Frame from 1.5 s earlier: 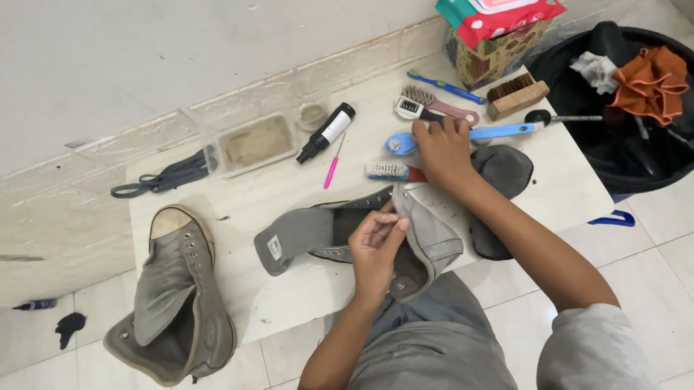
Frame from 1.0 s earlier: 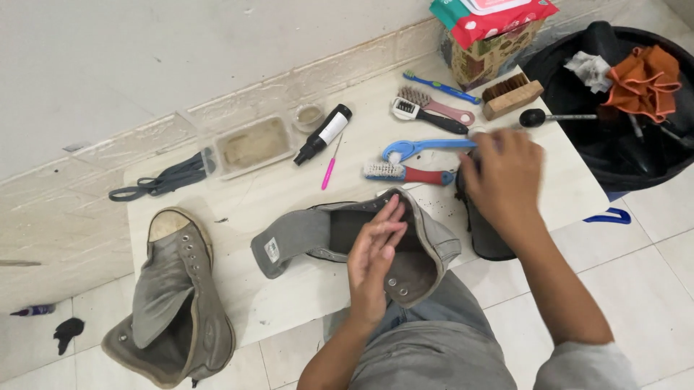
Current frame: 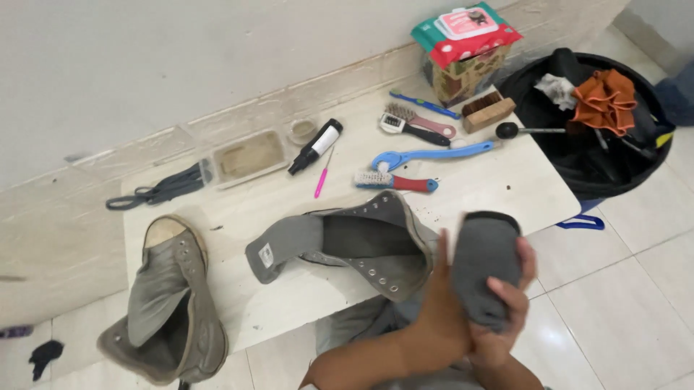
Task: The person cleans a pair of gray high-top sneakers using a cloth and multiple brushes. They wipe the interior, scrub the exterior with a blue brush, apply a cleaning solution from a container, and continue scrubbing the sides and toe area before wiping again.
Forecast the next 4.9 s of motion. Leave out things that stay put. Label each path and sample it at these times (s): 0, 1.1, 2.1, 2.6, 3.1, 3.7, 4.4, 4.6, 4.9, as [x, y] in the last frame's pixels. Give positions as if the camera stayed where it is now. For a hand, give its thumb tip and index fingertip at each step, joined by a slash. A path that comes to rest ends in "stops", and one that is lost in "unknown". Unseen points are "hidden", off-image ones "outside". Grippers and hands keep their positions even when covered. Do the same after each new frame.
gray high-top sneaker with tongue pulled out: [352, 241] [351, 232] [360, 230] [359, 233] [365, 226] [325, 265] [319, 263] [322, 265] [326, 261]
gray and yellow cloth: [486, 269] [399, 258] [400, 239] [516, 202] [416, 251] [430, 209] [376, 275] [384, 264] [396, 250]
left hand: [470, 252]/[503, 234] [356, 263]/[355, 253] [367, 262]/[367, 271] [378, 277]/[369, 266] [395, 280]/[398, 290] [284, 310]/[287, 308] [271, 288]/[280, 291] [280, 274]/[286, 279] [288, 269]/[295, 275]
right hand: [469, 324]/[484, 294] [377, 276]/[386, 271] [372, 242]/[390, 251] [569, 169]/[520, 175] [412, 278]/[419, 256] [417, 206]/[424, 201] [363, 274]/[376, 269] [381, 243]/[388, 258] [408, 217]/[391, 233]

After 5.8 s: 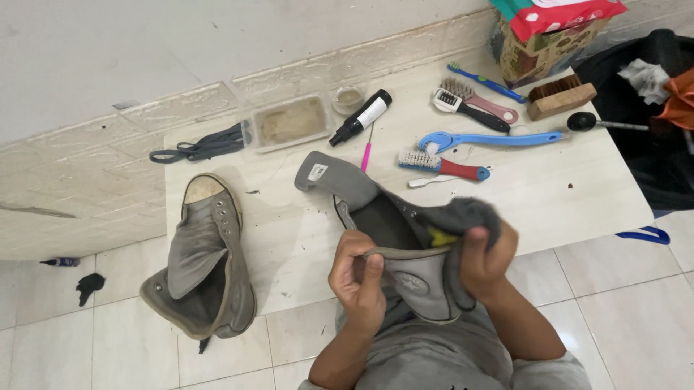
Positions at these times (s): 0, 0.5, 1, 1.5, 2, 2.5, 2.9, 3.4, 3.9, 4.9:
gray high-top sneaker with tongue pulled out: [390, 238] [377, 240] [387, 232] [383, 241] [405, 239] [392, 246] [394, 246] [384, 244] [393, 262] [314, 231]
gray and yellow cloth: [464, 233] [503, 209] [538, 186] stops
left hand: [373, 253]/[376, 260] [293, 255]/[310, 264] [302, 257]/[320, 264] [393, 258]/[395, 255] [369, 250]/[316, 235] [359, 253]/[366, 233] [355, 264]/[352, 240] [331, 323]/[319, 281] [279, 361]/[305, 323] [274, 243]/[304, 205]
right hand: [479, 227]/[469, 215] [540, 191]/[525, 178] [491, 226]/[513, 191] [433, 293]/[432, 279] [486, 242]/[490, 215] [470, 234]/[460, 212] [468, 234]/[455, 216] [476, 241]/[470, 198] [482, 257]/[459, 204] [459, 181]/[453, 163]

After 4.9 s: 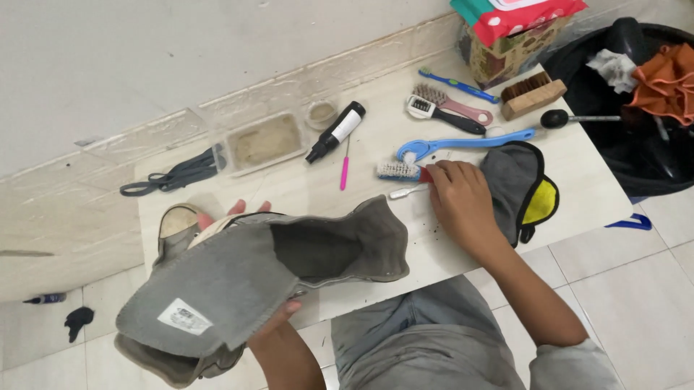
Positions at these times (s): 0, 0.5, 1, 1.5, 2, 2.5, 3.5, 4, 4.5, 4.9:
gray high-top sneaker with tongue pulled out: [282, 265] [257, 252] [253, 235] [278, 254] [314, 250] [317, 262] [317, 262] [317, 262] [339, 249] [316, 250]
blue scrub brush with red handle: [414, 172] [415, 166] [418, 177] [419, 167] [440, 160] [446, 85] [283, 124] [273, 101] [340, 175] [320, 164]
white toothbrush: [410, 191] [410, 191] [410, 191] [407, 189] [426, 173] [426, 157] [425, 106] stops
left hand: [251, 271]/[280, 228] [218, 290]/[217, 239] [226, 281]/[208, 235] [332, 308]/[291, 318] [366, 377]/[308, 361] outside/[292, 372] [444, 343]/[437, 322] [254, 245]/[289, 256] [258, 197]/[311, 156] [248, 218]/[291, 149]
right hand: [436, 188]/[428, 170] [438, 175]/[428, 165] [421, 176]/[414, 169] [419, 189]/[435, 187] [442, 177]/[455, 178] [443, 103]/[461, 88] [292, 118]/[295, 113] [284, 97]/[282, 92] [329, 168]/[358, 140] [320, 182]/[325, 139]

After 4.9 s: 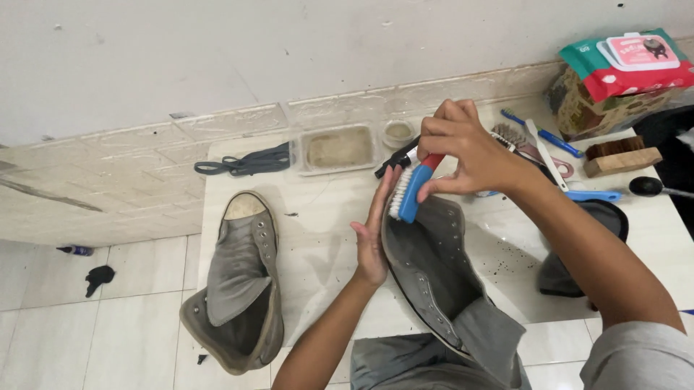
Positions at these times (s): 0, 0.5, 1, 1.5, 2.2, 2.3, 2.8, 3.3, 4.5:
blue scrub brush with red handle: [415, 186] [408, 194] [421, 184] [394, 247] [418, 193] [404, 245] [412, 207] [428, 165] [400, 253]
left hand: [347, 225]/[392, 165] [340, 219]/[393, 161] [416, 252]/[380, 193] [407, 258]/[404, 224] [416, 252]/[399, 195] [405, 266]/[394, 197] [415, 253]/[393, 198] [410, 262]/[395, 217] [401, 269]/[396, 212]
right hand: [415, 204]/[424, 163] [404, 216]/[415, 175] [414, 194]/[437, 160] [394, 251]/[406, 203] [411, 229]/[426, 182] [406, 251]/[418, 202] [413, 221]/[426, 180] [418, 192]/[434, 161] [405, 236]/[410, 197]

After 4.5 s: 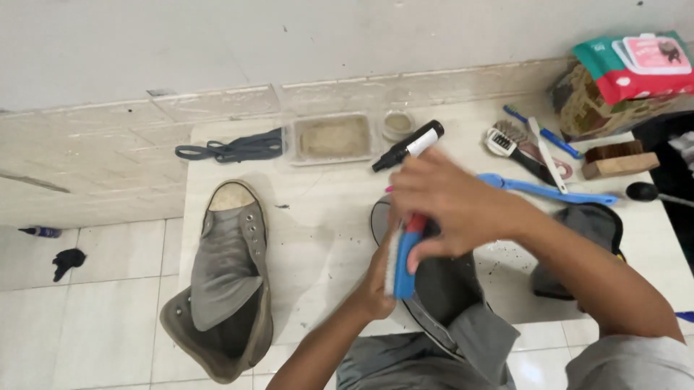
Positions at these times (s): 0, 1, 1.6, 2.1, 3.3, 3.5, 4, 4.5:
blue scrub brush with red handle: [406, 258] [361, 127] [372, 86] [442, 198] [418, 201] [485, 163] [465, 229] [434, 204]
left hand: [404, 273]/[400, 212] [412, 268]/[394, 199] [366, 198]/[406, 177] [372, 187]/[432, 189] [361, 196]/[413, 184] [366, 192]/[433, 197] [387, 193]/[445, 195] [386, 181]/[434, 213]
right hand: [412, 241]/[418, 199] [354, 116]/[390, 95] [384, 79]/[411, 76] [439, 193]/[459, 166] [418, 203]/[431, 173] [475, 175]/[517, 141] [450, 209]/[499, 195] [420, 165]/[446, 171]

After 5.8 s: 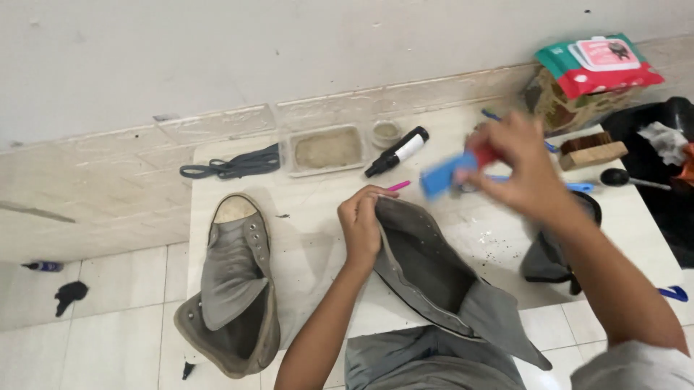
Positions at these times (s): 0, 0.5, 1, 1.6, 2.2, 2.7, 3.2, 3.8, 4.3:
gray high-top sneaker with tongue pulled out: [434, 271] [456, 284] [461, 289] [460, 295] [462, 290] [467, 286] [477, 274] [473, 272] [461, 277]
blue scrub brush with red handle: [455, 170] [443, 220] [411, 248] [408, 266] [414, 262] [419, 252] [442, 206] [452, 161] [352, 146]
left hand: [373, 196]/[398, 197] [371, 240]/[400, 230] [341, 245]/[413, 208] [346, 267]/[413, 212] [364, 272]/[415, 216] [361, 273]/[420, 216] [367, 285]/[418, 215] [358, 280]/[412, 210] [360, 285]/[391, 245]
right hand: [452, 176]/[466, 159] [436, 221]/[460, 199] [416, 251]/[432, 220] [416, 264]/[428, 229] [427, 253]/[433, 226] [429, 250]/[440, 220] [438, 230]/[453, 206] [442, 175]/[467, 153] [356, 140]/[373, 119]

